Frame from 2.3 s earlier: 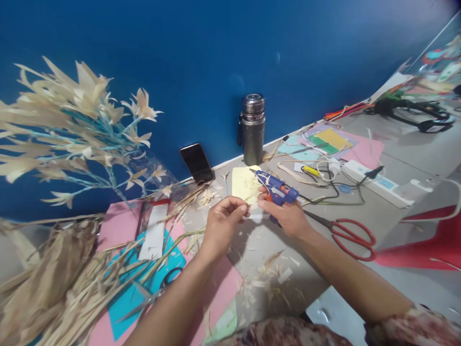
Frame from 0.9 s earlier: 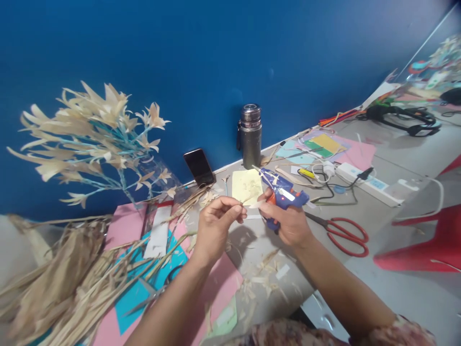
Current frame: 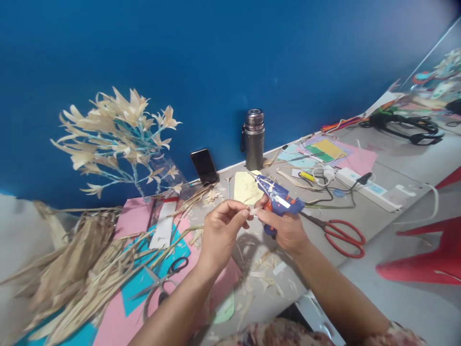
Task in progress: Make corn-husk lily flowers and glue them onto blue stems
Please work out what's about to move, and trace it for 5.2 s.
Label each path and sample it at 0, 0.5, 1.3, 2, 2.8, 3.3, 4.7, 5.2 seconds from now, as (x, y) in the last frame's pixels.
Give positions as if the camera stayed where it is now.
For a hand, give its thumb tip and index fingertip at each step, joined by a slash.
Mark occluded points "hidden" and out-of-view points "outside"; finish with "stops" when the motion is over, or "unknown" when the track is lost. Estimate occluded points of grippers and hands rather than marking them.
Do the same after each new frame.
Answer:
blue hot glue gun: (278, 197) (277, 228) (279, 225) (264, 234) (261, 230) (253, 214) (234, 301) (234, 301)
small corn-husk flower piece: (252, 210) (237, 203) (234, 202) (233, 204) (231, 202) (225, 217) (239, 238) (239, 244)
left hand: (250, 210)/(247, 212) (234, 201)/(229, 203) (231, 201)/(226, 203) (232, 202)/(227, 204) (229, 200)/(223, 203) (222, 222)/(215, 221) (235, 248)/(231, 246) (243, 255)/(240, 250)
right hand: (256, 210)/(259, 207) (261, 235)/(268, 238) (260, 228)/(270, 236) (254, 234)/(263, 239) (257, 229)/(262, 233) (258, 218)/(257, 213) (248, 228)/(251, 229) (242, 238)/(245, 237)

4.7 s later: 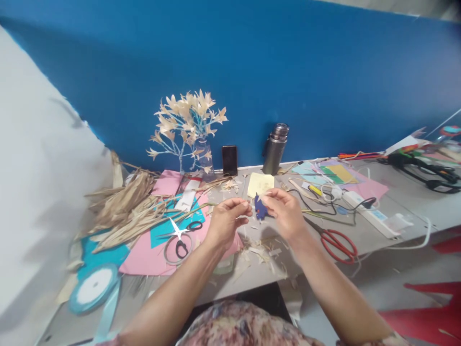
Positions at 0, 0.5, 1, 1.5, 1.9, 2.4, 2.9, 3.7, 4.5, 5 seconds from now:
small corn-husk flower piece: (254, 202) (254, 205) (255, 206) (252, 205) (251, 209) (249, 216) (250, 218) (234, 219) (234, 221) (226, 221)
left hand: (253, 203)/(248, 206) (258, 207)/(254, 210) (259, 210)/(254, 210) (256, 209)/(252, 212) (250, 207)/(248, 211) (247, 212)/(246, 213) (249, 216)/(247, 218) (237, 228)/(238, 234) (238, 229)/(238, 229) (225, 224)/(223, 233)
right hand: (262, 198)/(263, 201) (257, 203)/(258, 205) (259, 202)/(260, 208) (257, 206)/(258, 211) (257, 210)/(258, 211) (254, 217)/(251, 217) (255, 218)/(253, 218) (248, 226)/(244, 223) (239, 226)/(242, 230) (241, 220)/(242, 221)

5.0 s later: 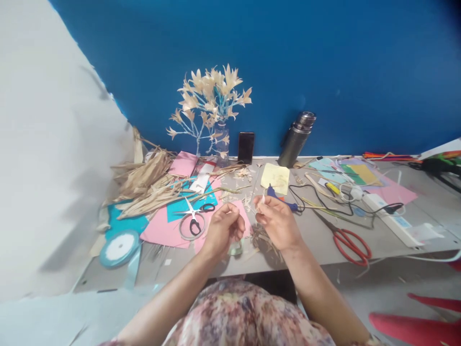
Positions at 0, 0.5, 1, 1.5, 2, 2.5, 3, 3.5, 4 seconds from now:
small corn-husk flower piece: (243, 205) (248, 212) (242, 222) (240, 211) (244, 206) (239, 208) (238, 212) (236, 212) (235, 219)
left hand: (242, 207)/(238, 216) (249, 219)/(243, 217) (239, 227)/(228, 224) (235, 217)/(226, 214) (238, 212)/(239, 213) (230, 212)/(232, 213) (233, 215)/(227, 208) (232, 217)/(227, 208) (232, 217)/(225, 212)
right hand: (260, 206)/(260, 207) (248, 214)/(249, 215) (256, 221)/(258, 223) (249, 210)/(248, 214) (243, 202)/(248, 211) (243, 206)/(242, 210) (241, 221)/(245, 223) (240, 214)/(235, 212) (243, 216)/(238, 219)

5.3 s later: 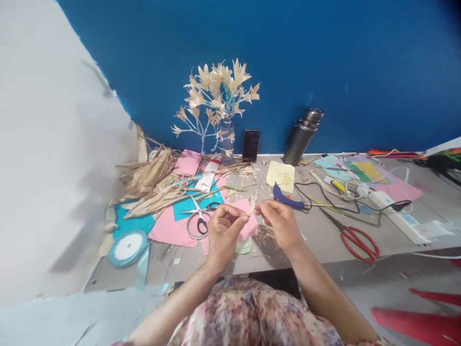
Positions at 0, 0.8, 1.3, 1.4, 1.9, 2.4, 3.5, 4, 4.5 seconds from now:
small corn-husk flower piece: (252, 209) (251, 212) (253, 212) (254, 211) (259, 216) (251, 211) (223, 193) stops
left hand: (249, 215)/(236, 216) (247, 216)/(241, 217) (251, 215)/(242, 215) (252, 215)/(242, 214) (254, 217)/(252, 219) (248, 215)/(245, 221) (221, 193)/(218, 202) stops
right hand: (261, 204)/(256, 212) (252, 218)/(253, 221) (253, 218)/(253, 218) (254, 217)/(254, 217) (261, 211)/(263, 219) (256, 201)/(257, 213) (259, 170)/(255, 168) (256, 169)/(257, 166) (250, 159)/(253, 165)

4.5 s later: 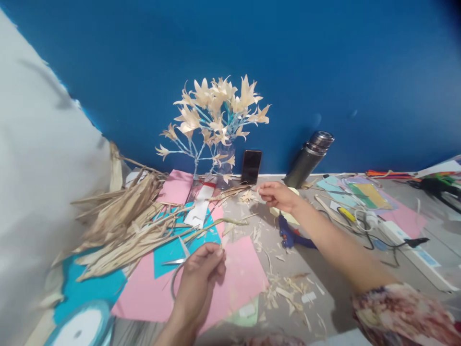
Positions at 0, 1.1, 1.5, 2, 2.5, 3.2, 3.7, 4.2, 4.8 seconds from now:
small corn-husk flower piece: (223, 245) (259, 305) (261, 297) (263, 297) (273, 318) outside (278, 299) (270, 267) (261, 224)
pale corn-husk petal: (256, 191) (264, 293) (269, 294) (269, 298) outside outside (283, 340) (282, 295) (266, 236)
left hand: (224, 248)/(220, 257) (270, 328)/(259, 314) (269, 320)/(262, 311) (267, 313)/(260, 312) (277, 334)/(272, 331) outside (282, 318)/(273, 307) (278, 287)/(267, 283) (270, 233)/(259, 234)
right hand: (254, 191)/(257, 195) (268, 300)/(265, 298) (272, 304)/(269, 306) (275, 308)/(273, 308) (281, 338)/outside outside (293, 327)/(287, 342) (292, 289)/(281, 295) (293, 244)/(291, 231)

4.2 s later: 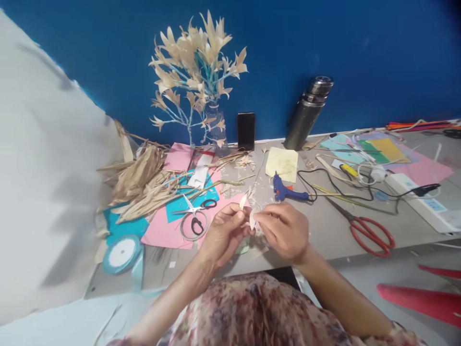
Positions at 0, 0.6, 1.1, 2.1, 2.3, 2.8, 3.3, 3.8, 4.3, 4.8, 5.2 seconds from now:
blue hot glue gun: (285, 191) (280, 187) (281, 188) (296, 187) (296, 189) (297, 187) (294, 190) (290, 185) (278, 188) (281, 190) (286, 194)
small corn-husk flower piece: (244, 203) (245, 176) (264, 164) (273, 151) (272, 150) (273, 150) (272, 149) (271, 148) (268, 154) (268, 165) (274, 179)
pale corn-husk petal: (253, 221) (249, 185) (264, 170) (275, 161) (274, 161) (274, 160) (273, 160) (273, 159) (271, 164) (272, 176) (283, 182)
left hand: (247, 214)/(243, 215) (252, 182)/(244, 185) (272, 163)/(264, 163) (280, 158)/(269, 162) (280, 158)/(269, 162) (279, 157)/(268, 160) (278, 156)/(267, 159) (276, 156)/(265, 160) (274, 160)/(263, 166) (277, 174)/(265, 178) (282, 189)/(273, 192)
right hand: (262, 217)/(252, 221) (281, 195)/(280, 185) (287, 195)/(286, 188) (302, 197)/(295, 187) (302, 198)/(295, 190) (303, 197)/(296, 189) (301, 198)/(293, 193) (299, 195)/(292, 190) (285, 194)/(280, 185) (276, 183)/(265, 181) (287, 177)/(287, 178)

